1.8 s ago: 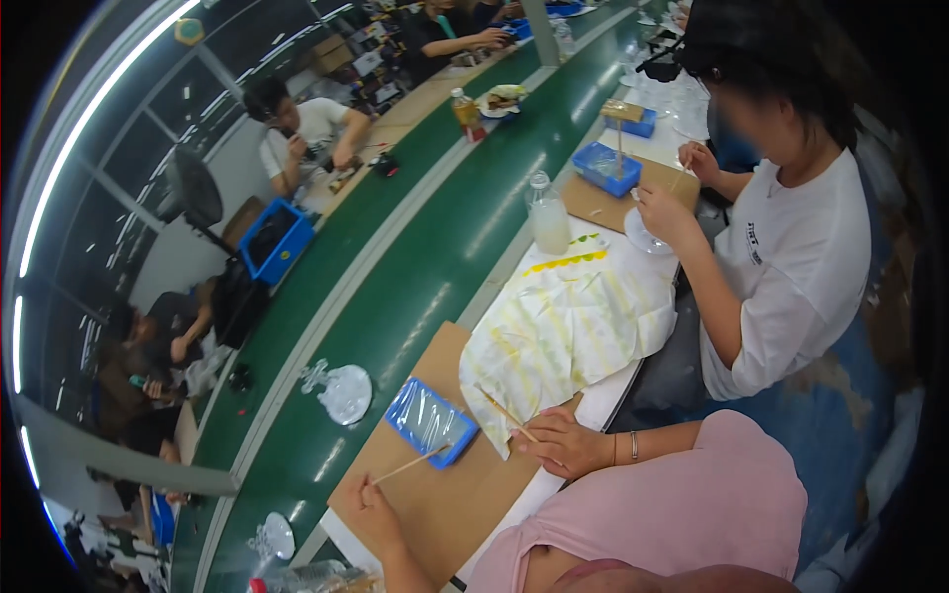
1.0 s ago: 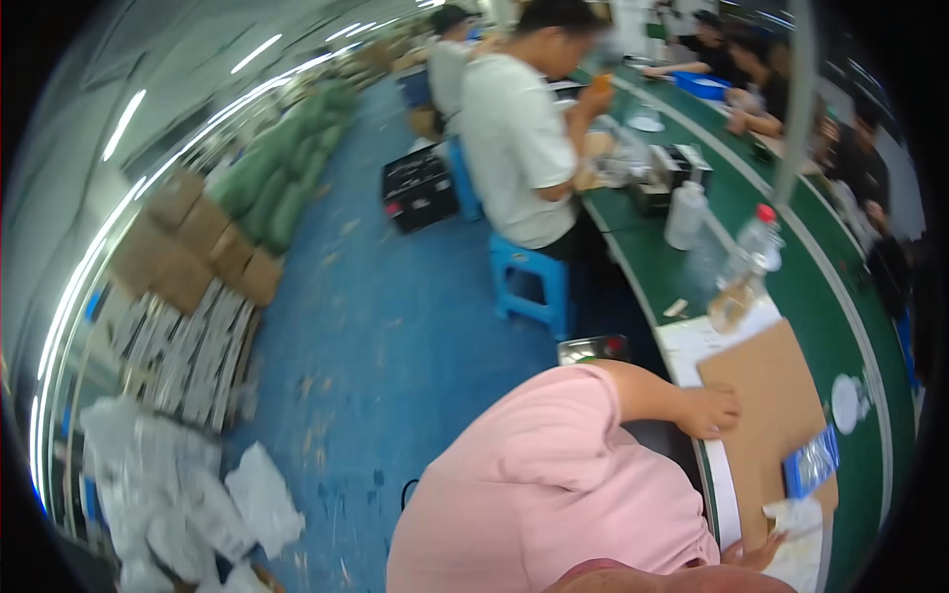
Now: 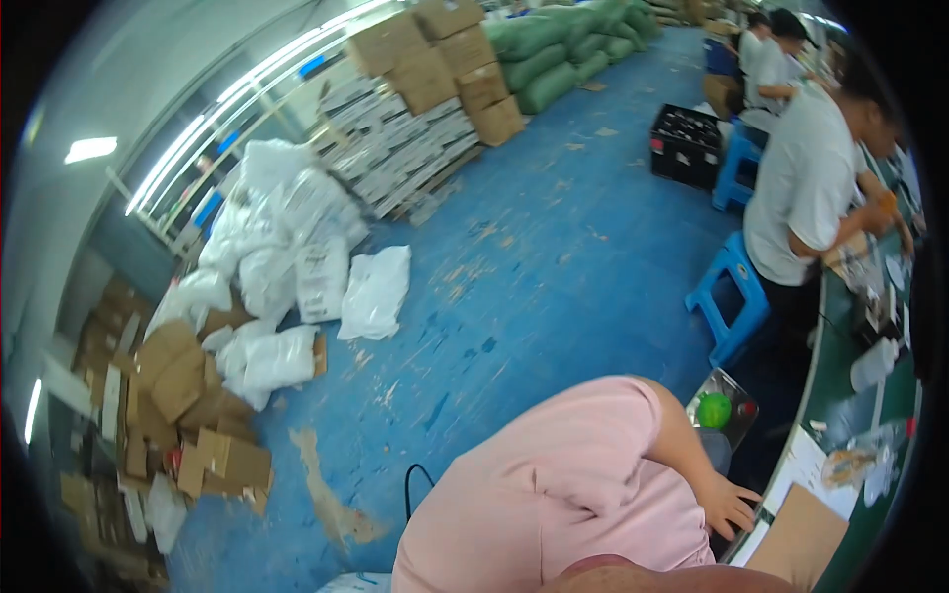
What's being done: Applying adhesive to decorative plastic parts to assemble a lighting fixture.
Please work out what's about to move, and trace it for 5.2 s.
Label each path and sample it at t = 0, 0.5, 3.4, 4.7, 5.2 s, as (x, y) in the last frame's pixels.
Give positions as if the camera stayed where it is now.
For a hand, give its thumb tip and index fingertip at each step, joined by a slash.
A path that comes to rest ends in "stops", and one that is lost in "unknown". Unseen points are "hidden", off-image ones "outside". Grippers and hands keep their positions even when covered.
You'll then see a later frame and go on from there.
clear cross ornament on round white base: (886, 468) (886, 468) (886, 468) hidden (761, 578)
left hand: (705, 535)/(727, 533) (605, 417)/(594, 426) unknown
right hand: (749, 530)/(771, 525) (735, 469)/(754, 460) outside outside unknown

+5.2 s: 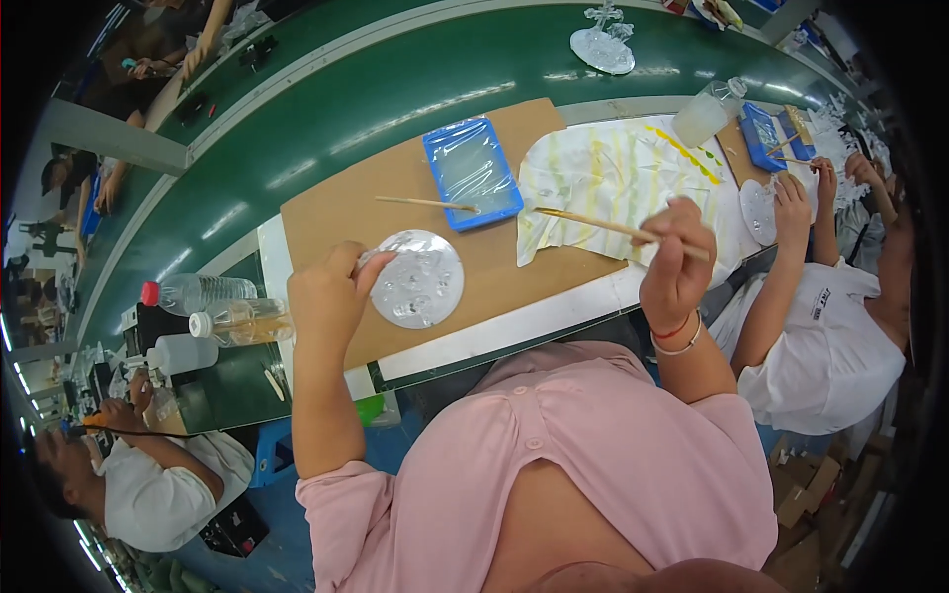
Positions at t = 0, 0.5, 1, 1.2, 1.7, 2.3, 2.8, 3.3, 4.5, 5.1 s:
thin wooden glue brush: (620, 230) (526, 184) (503, 193) (505, 188) (548, 191) (568, 264) (504, 315) (471, 305) (447, 284) (436, 289)
clear cross ornament on round white base: (412, 277) (425, 269) (417, 267) (421, 267) (425, 272) (428, 271) (428, 271) (428, 271) (439, 266) (443, 272)
left hand: (384, 258)/(356, 259) (398, 255)/(387, 245) (403, 274)/(392, 247) (406, 266)/(397, 243) (412, 263)/(399, 243) (357, 246)/(375, 236) (352, 251)/(373, 236) (352, 255)/(373, 237) (413, 262)/(399, 242) (416, 264)/(403, 243)
right hand: (668, 240)/(652, 223) (533, 174)/(539, 176) (512, 182)/(517, 183) (513, 176)/(517, 178) (569, 171)/(576, 174) (641, 234)/(636, 248) (521, 338)/(552, 335) (482, 342)/(506, 332) (463, 289)/(470, 280) (442, 290)/(446, 277)

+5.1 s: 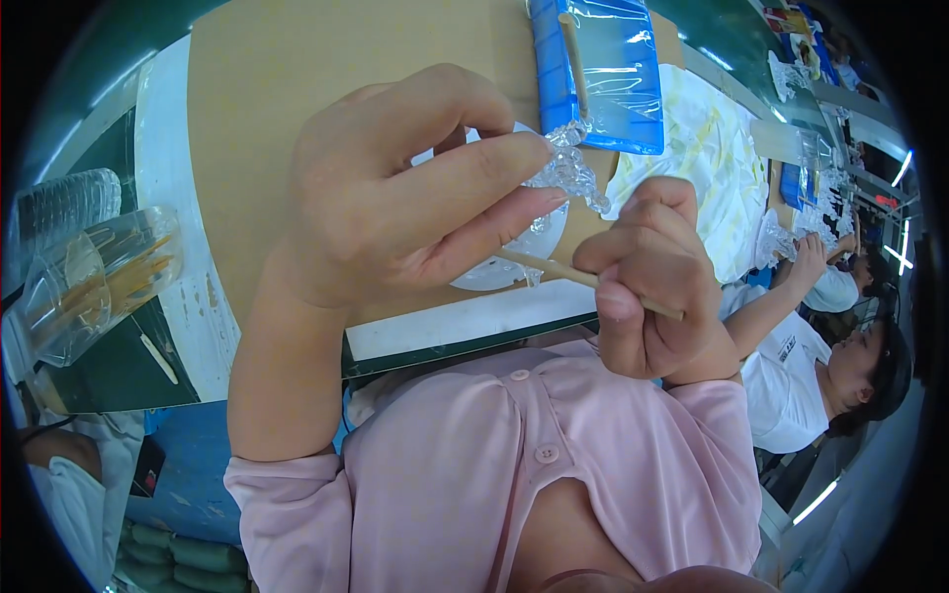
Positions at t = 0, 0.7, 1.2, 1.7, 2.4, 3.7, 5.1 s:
thin wooden glue brush: (581, 277) (547, 295) (516, 276) (574, 216) (598, 235) (684, 220) (642, 281)
clear cross ornament on round white base: (526, 208) (517, 215) (517, 203) (513, 190) (524, 200) (516, 205) (500, 201)
left hand: (507, 188)/(525, 147) (512, 175)/(530, 141) (521, 203)/(532, 155) (521, 208)/(535, 154) (518, 207)/(525, 164) (486, 190)/(508, 149) (484, 154)/(480, 140)
right hand: (594, 283)/(618, 267) (547, 362)/(599, 343) (502, 346)/(567, 329) (560, 243)/(598, 244) (620, 254)/(643, 254) (671, 212)/(689, 221) (649, 315)/(665, 316)

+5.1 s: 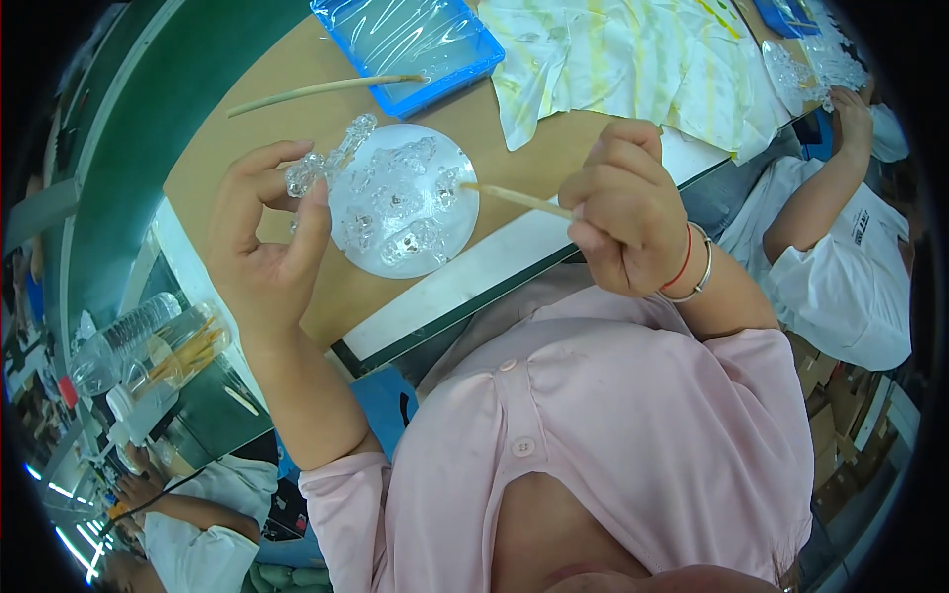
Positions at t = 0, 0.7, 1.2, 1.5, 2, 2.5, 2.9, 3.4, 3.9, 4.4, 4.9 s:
thin wooden glue brush: (526, 200) (526, 219) (520, 254) (532, 245) (545, 243) (544, 243) (582, 180) (573, 179) (576, 194) (582, 207) (582, 241)
clear cross ornament on round white base: (390, 197) (401, 223) (404, 223) (405, 221) (406, 224) (404, 223) (406, 217) (410, 214) (408, 216) (415, 222) (416, 228)
left hand: (320, 185)/(301, 184) (329, 235)/(313, 240) (330, 241)/(316, 252) (328, 247)/(302, 223) (328, 247)/(301, 216) (317, 255)/(285, 228) (328, 261)/(287, 239) (320, 282)/(269, 247) (317, 281)/(284, 246) (320, 280)/(286, 246) (331, 284)/(299, 258)
right hand: (560, 232)/(584, 226) (567, 245)/(578, 240) (560, 283)/(575, 273) (575, 270)/(588, 263) (583, 262)/(597, 259) (564, 261)/(577, 253) (589, 190)/(598, 180) (584, 193)/(594, 184) (588, 209)/(597, 202) (591, 218)/(598, 210) (592, 254)/(600, 252)

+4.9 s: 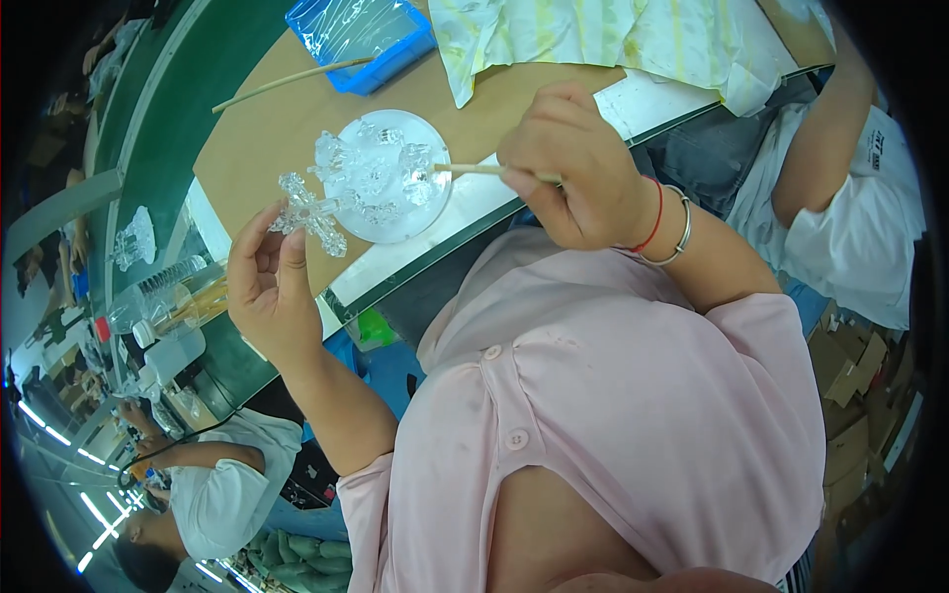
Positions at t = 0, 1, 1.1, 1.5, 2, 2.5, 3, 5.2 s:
thin wooden glue brush: (492, 170) (487, 148) (489, 144) (496, 148) (509, 157) (529, 139) (522, 153) (499, 128)
clear cross ornament on round white base: (371, 181) (368, 181) (368, 181) (366, 180) (370, 178) (387, 174) (388, 173) (380, 163)
left hand: (299, 228)/(275, 208) (329, 230)/(297, 216) (330, 230)/(297, 216) (334, 226)/(296, 214) (337, 227)/(299, 213) (371, 228)/(330, 225) (372, 229)/(328, 224) (376, 222)/(346, 208)
right hand: (509, 183)/(511, 179) (514, 130)/(511, 131) (512, 128)/(510, 127) (522, 126)/(521, 127) (534, 139)/(535, 138) (565, 149)/(564, 141) (550, 151)/(548, 145) (542, 137)/(520, 125)

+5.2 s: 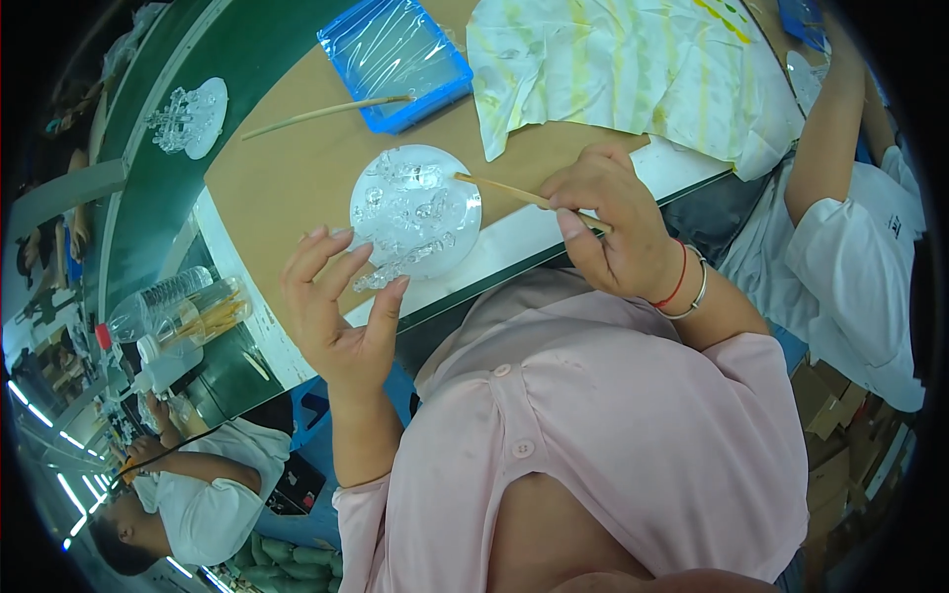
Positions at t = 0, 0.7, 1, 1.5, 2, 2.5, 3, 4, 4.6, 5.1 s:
thin wooden glue brush: (534, 200) (531, 209) (538, 227) (550, 178) (534, 197) (530, 230) (591, 156) (487, 54) (561, 193) (543, 201)
left hand: (403, 273)/(376, 260) (393, 281)/(377, 273) (397, 280)/(379, 273) (419, 259)/(395, 261) (419, 261)/(391, 262) (419, 261)/(394, 261) stops
right hand: (572, 212)/(555, 202) (566, 219)/(552, 217) (573, 230)/(561, 230) (575, 170)/(570, 164) (548, 191)/(549, 191) (543, 229)/(541, 231) (651, 139)/(638, 138) (484, 30)/(502, 27) (592, 181)/(583, 175) (560, 192)/(556, 190)

